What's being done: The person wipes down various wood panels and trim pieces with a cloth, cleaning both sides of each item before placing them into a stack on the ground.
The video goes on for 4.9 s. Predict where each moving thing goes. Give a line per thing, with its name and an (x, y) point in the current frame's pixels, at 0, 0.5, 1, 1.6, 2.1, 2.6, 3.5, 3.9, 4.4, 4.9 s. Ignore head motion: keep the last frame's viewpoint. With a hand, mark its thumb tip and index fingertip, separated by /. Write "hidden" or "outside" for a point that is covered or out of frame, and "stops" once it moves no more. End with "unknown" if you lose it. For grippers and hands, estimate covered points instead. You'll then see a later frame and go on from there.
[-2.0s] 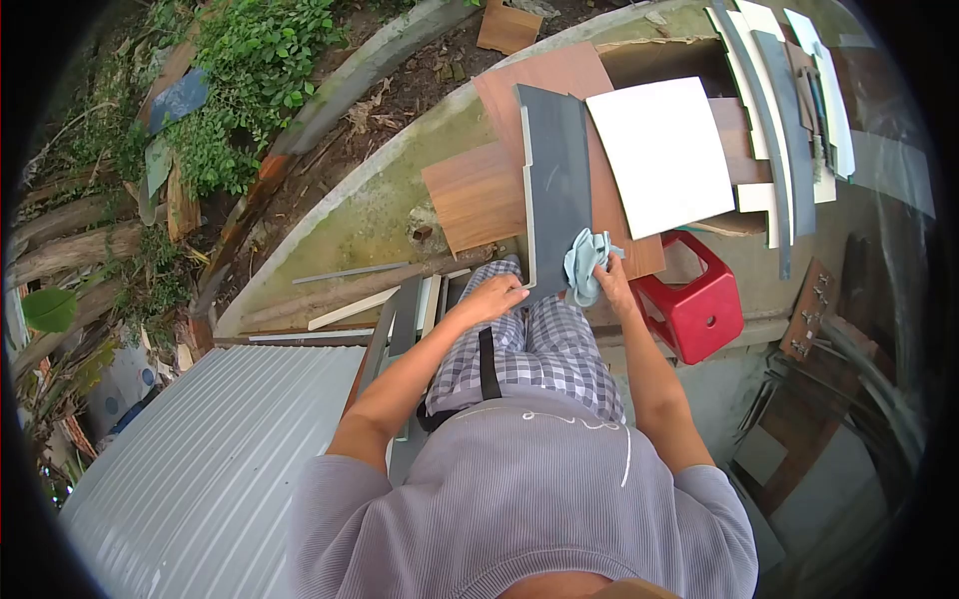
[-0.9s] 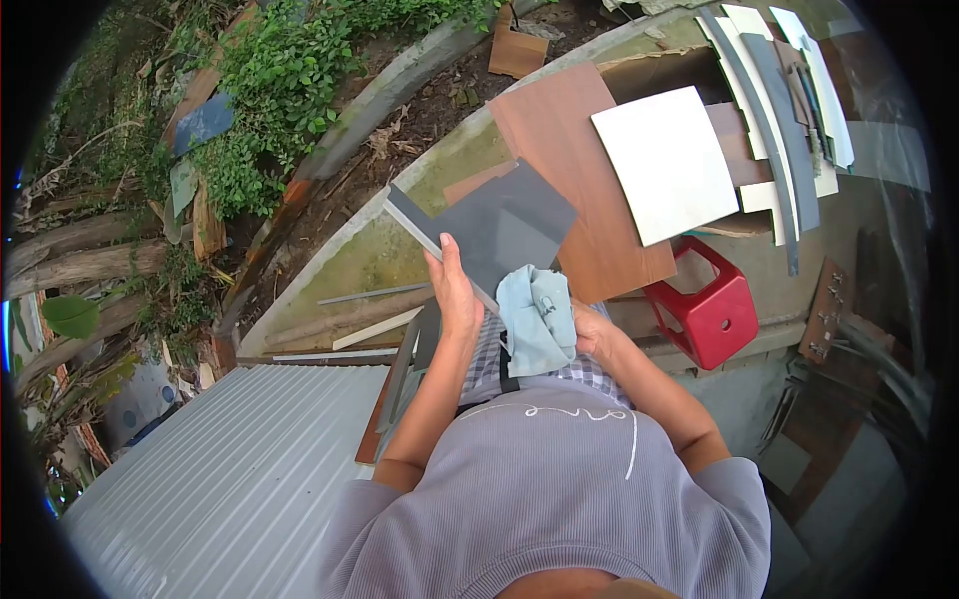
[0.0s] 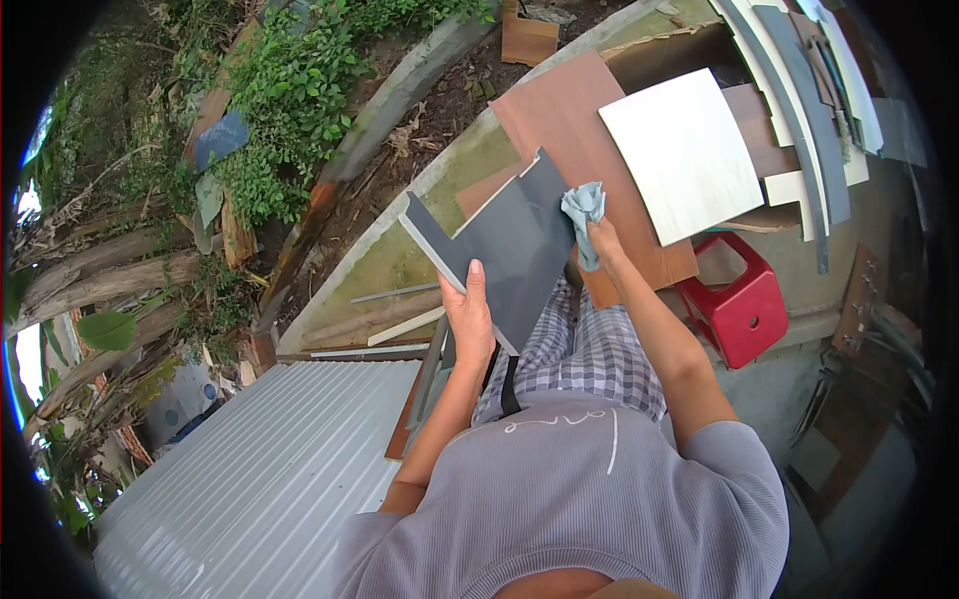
light blue cloth: (583, 217) (539, 173) (582, 238) (542, 308) (541, 256) (569, 263) (575, 297) (593, 292) (668, 308) (610, 293)
dark gray notched panel: (505, 252) (506, 252) (487, 249) (436, 289) (362, 382) (425, 377) (480, 349) (473, 357) (463, 361) (463, 361)
narrow dark gray trim strip: hidden hidden hidden (449, 379) (449, 379) (449, 379) (449, 379) (449, 379) (428, 383) (423, 391)
left hand: (474, 262)/(461, 245) (480, 261)/(466, 246) (469, 267)/(463, 256) (451, 282)/(456, 286) (373, 374)/(379, 362) (426, 366)/(426, 368) (493, 354)/(497, 355) (496, 363)/(499, 363) (417, 402)/(412, 403) (480, 339)/(480, 336)
right hand: (589, 219)/(588, 214) (549, 191)/(553, 171) (577, 234)/(575, 227) (534, 293)/(525, 299) (535, 243)/(528, 247) (562, 249)/(557, 250) (567, 283)/(566, 280) (588, 279)/(584, 277) (670, 298)/(661, 296) (609, 284)/(604, 277)

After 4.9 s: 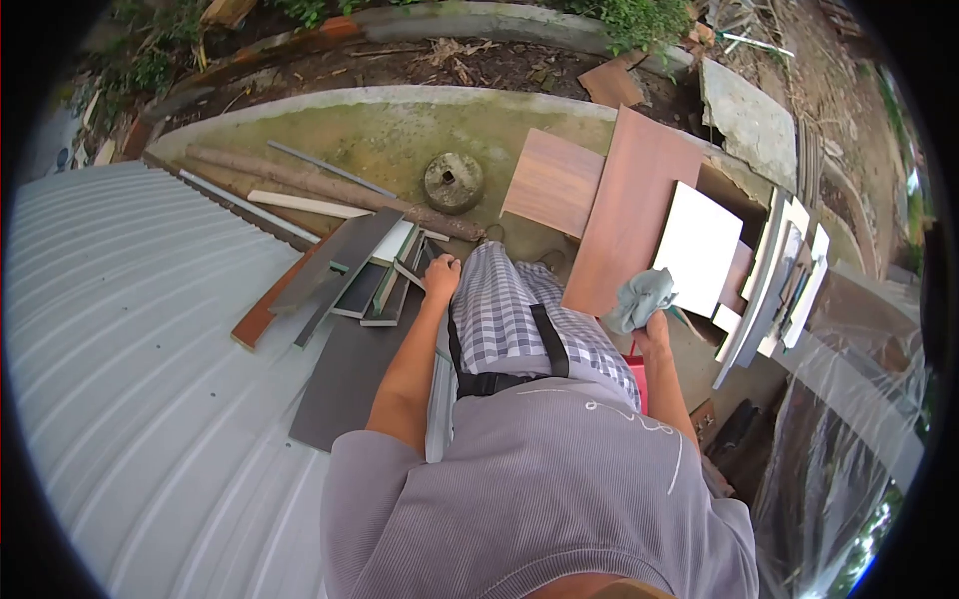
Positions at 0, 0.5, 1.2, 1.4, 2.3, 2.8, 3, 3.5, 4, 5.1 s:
light blue cloth: (640, 299) (650, 340) (674, 283) (668, 281) (656, 236) (669, 213) (686, 204) (688, 265) (698, 294) (737, 302)
white wood-grain panel with slots: (697, 247) (697, 247) (693, 247) (687, 245) (662, 242) (674, 242) (667, 240) (669, 241) (670, 243) (706, 241)
left hand: (457, 261)/(451, 259) (530, 220)/(522, 215) (598, 238)/(587, 235) (594, 240)/(581, 234) (646, 259)/(641, 261) (654, 256)/(647, 257) (654, 252)/(646, 255) (660, 258)/(650, 261) (669, 261)/(657, 265) (737, 270)/(755, 263)
right hand: (649, 292)/(640, 285) (657, 340)/(652, 331) (699, 306)/(698, 321) (700, 299)/(693, 301) (647, 292)/(635, 288) (658, 239)/(663, 217) (671, 210)/(680, 194) (677, 291)/(688, 275) (700, 291)/(699, 291) (754, 303)/(742, 296)

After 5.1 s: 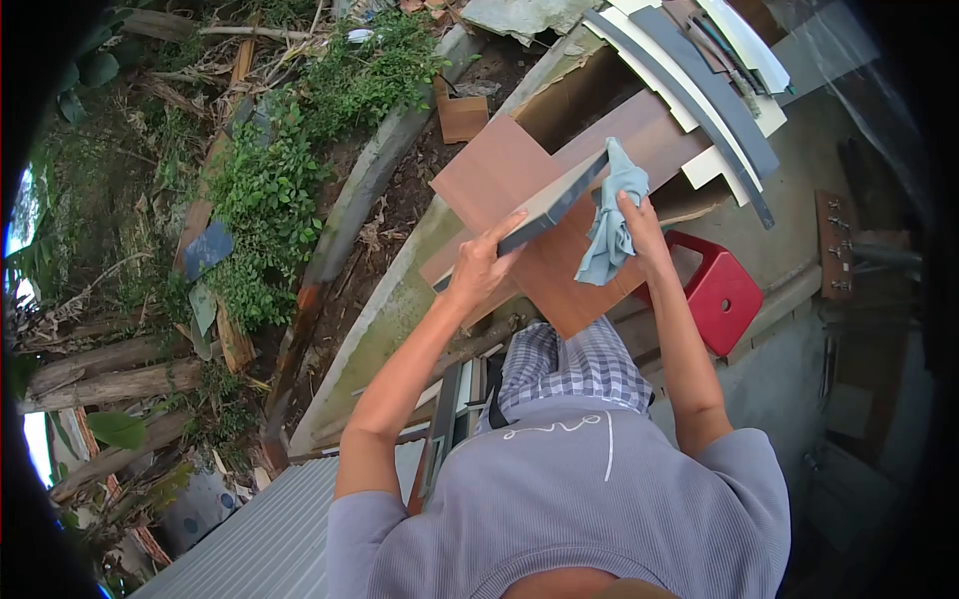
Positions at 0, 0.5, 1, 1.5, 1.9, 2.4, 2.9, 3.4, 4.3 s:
light blue cloth: (613, 213) (509, 195) (543, 244) (505, 309) (544, 174) (525, 197) (507, 187) (511, 308) (524, 305)
white wood-grain panel with slots: (532, 214) (504, 249) (434, 260) (396, 256) (405, 194) (476, 272) (455, 301) (408, 350) (415, 413)
left hand: (516, 250)/(522, 217) (470, 263)/(466, 252) (401, 295)/(390, 278) (376, 319)/(362, 302) (252, 407)/(225, 372) (431, 284)/(423, 282) (410, 327)/(410, 336) (381, 373)/(391, 383) (403, 428)/(408, 434)
right hand: (622, 193)/(618, 195) (490, 239)/(502, 204) (537, 235)/(531, 242) (483, 276)/(463, 289) (507, 179)/(498, 167) (515, 238)/(517, 211) (479, 205)/(485, 199) (469, 307)/(487, 304) (489, 292)/(491, 299)

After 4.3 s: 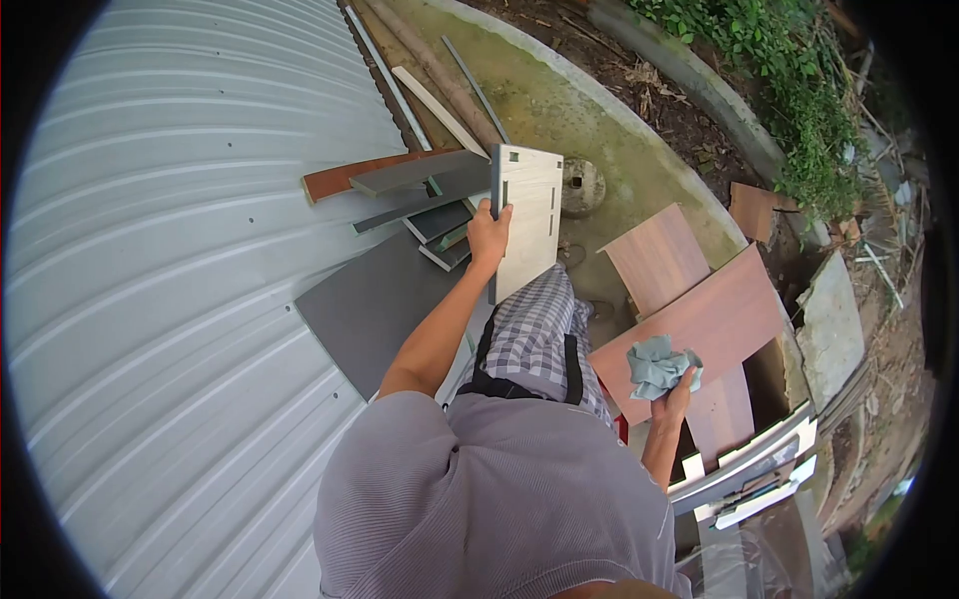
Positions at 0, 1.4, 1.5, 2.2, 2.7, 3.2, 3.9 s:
light blue cloth: (659, 368) (654, 385) (653, 375) (650, 380) (645, 404) (660, 366) (660, 366)
white wood-grain panel with slots: (527, 217) (520, 210) (521, 211) (520, 228) (537, 236) stops
left hand: (510, 208)/(494, 208) (516, 225)/(502, 220) (517, 227)/(507, 225) (512, 236)/(502, 241) (598, 222)/(594, 220) (627, 324)/(622, 320) (628, 321)/(620, 316)
right hand: (695, 366)/(681, 353) (684, 378)/(670, 371) (684, 369)/(669, 361) (681, 376)/(671, 367) (649, 404)/(652, 406) (650, 416)/(654, 419) (697, 401)/(685, 405)

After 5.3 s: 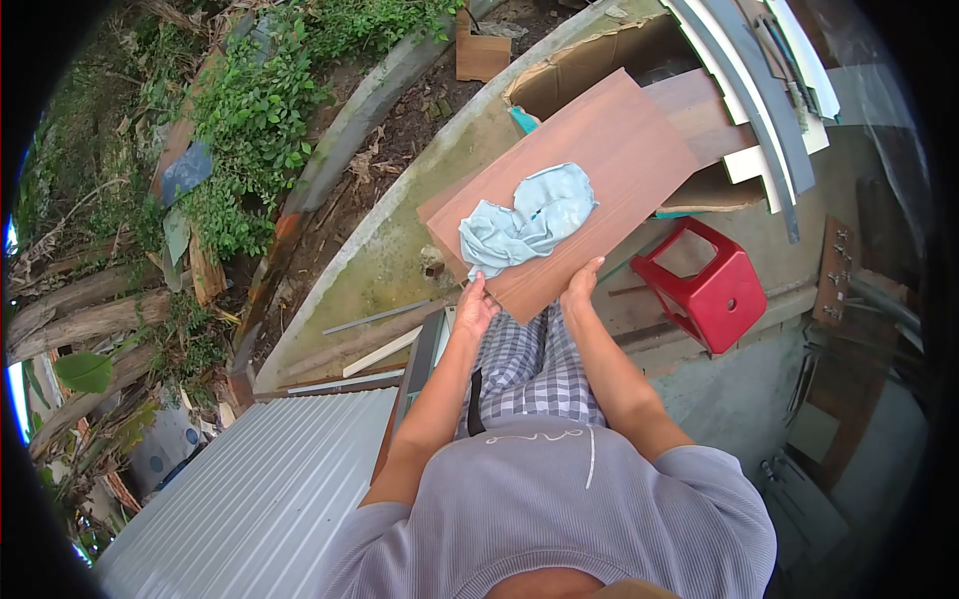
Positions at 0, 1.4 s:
light blue cloth: (527, 219) (650, 133)
right hand: (605, 261)/(585, 258) (640, 131)/(655, 124)

